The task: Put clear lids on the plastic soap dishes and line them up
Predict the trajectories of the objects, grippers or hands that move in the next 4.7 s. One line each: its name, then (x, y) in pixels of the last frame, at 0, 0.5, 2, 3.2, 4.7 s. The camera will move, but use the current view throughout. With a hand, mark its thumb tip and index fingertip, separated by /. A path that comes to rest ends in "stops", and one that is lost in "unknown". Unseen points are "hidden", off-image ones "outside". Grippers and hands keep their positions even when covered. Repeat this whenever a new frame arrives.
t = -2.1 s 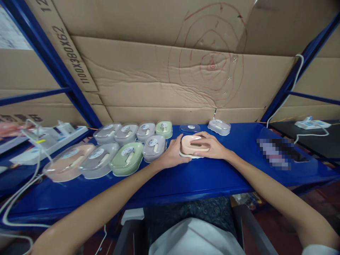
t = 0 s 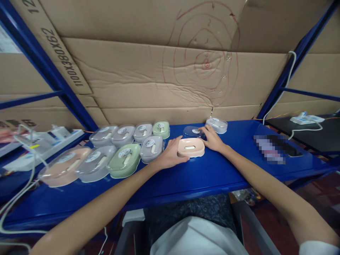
peach soap dish tray: (191, 147) (191, 147) (189, 146) (190, 145) (176, 127)
clear lid with sticker: (194, 132) (194, 132) (189, 141) (190, 141) (176, 125)
left hand: (189, 158)/(183, 137) (189, 158)/(184, 136) (188, 154)/(180, 134) (188, 152)/(181, 133) (187, 151)/(184, 132)
right hand: (197, 138)/(197, 131) (198, 139)/(196, 131) (196, 149)/(193, 138) (198, 154)/(194, 140) (179, 136)/(175, 125)

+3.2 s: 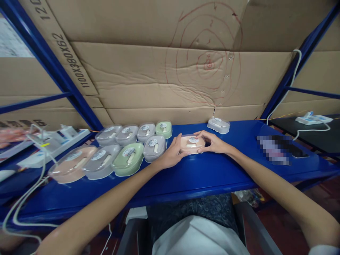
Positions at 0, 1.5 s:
peach soap dish tray: (192, 145) (178, 127)
clear lid with sticker: (192, 141) (178, 125)
right hand: (200, 153)/(196, 140) (181, 136)/(178, 125)

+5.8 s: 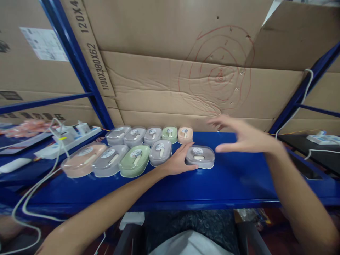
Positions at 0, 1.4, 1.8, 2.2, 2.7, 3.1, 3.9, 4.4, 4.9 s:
grey soap dish tray: (200, 157) (201, 157) (201, 156) (200, 155) (198, 156) (198, 155) (217, 140) (215, 141) (215, 142)
clear lid with sticker: (200, 153) (214, 141) (214, 141) (217, 141) stops
white soap dish base: (200, 166) (201, 165) (201, 165) (201, 164) (200, 164) (200, 164) (200, 158) stops
right hand: (213, 151)/(206, 131) (214, 150)/(210, 136) (214, 150)/(210, 136) (202, 166)/(192, 144) (198, 168)/(191, 147) (198, 167)/(192, 148) (217, 146)/(215, 136) (215, 151)/(212, 134) (215, 152)/(212, 132)

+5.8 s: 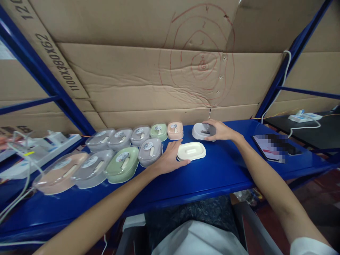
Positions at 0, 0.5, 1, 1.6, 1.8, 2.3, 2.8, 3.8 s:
grey soap dish tray: (203, 131) (191, 146) (190, 148) stops
clear lid with sticker: (205, 133) (205, 133) (205, 133) (205, 133) (205, 133) (203, 133) (201, 129) (190, 144)
white soap dish base: (191, 151) (191, 156) stops
right hand: (205, 140)/(201, 124) (194, 156)/(186, 139) (193, 158)/(185, 140) (193, 160)/(184, 142) (192, 161)/(183, 143) (202, 140)/(199, 126) (200, 138)/(196, 124) (190, 159)/(183, 141)

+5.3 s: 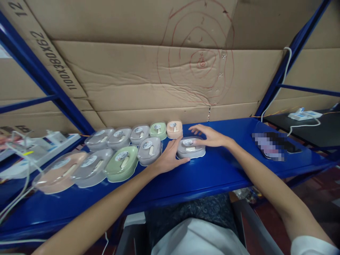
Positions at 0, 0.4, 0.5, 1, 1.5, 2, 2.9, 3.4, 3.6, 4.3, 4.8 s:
right hand: (194, 143)/(189, 131) (264, 131)/(267, 129) (276, 140)/(281, 140) (278, 140)/(284, 142) (278, 139)/(282, 142) (289, 143)/(286, 142) unknown

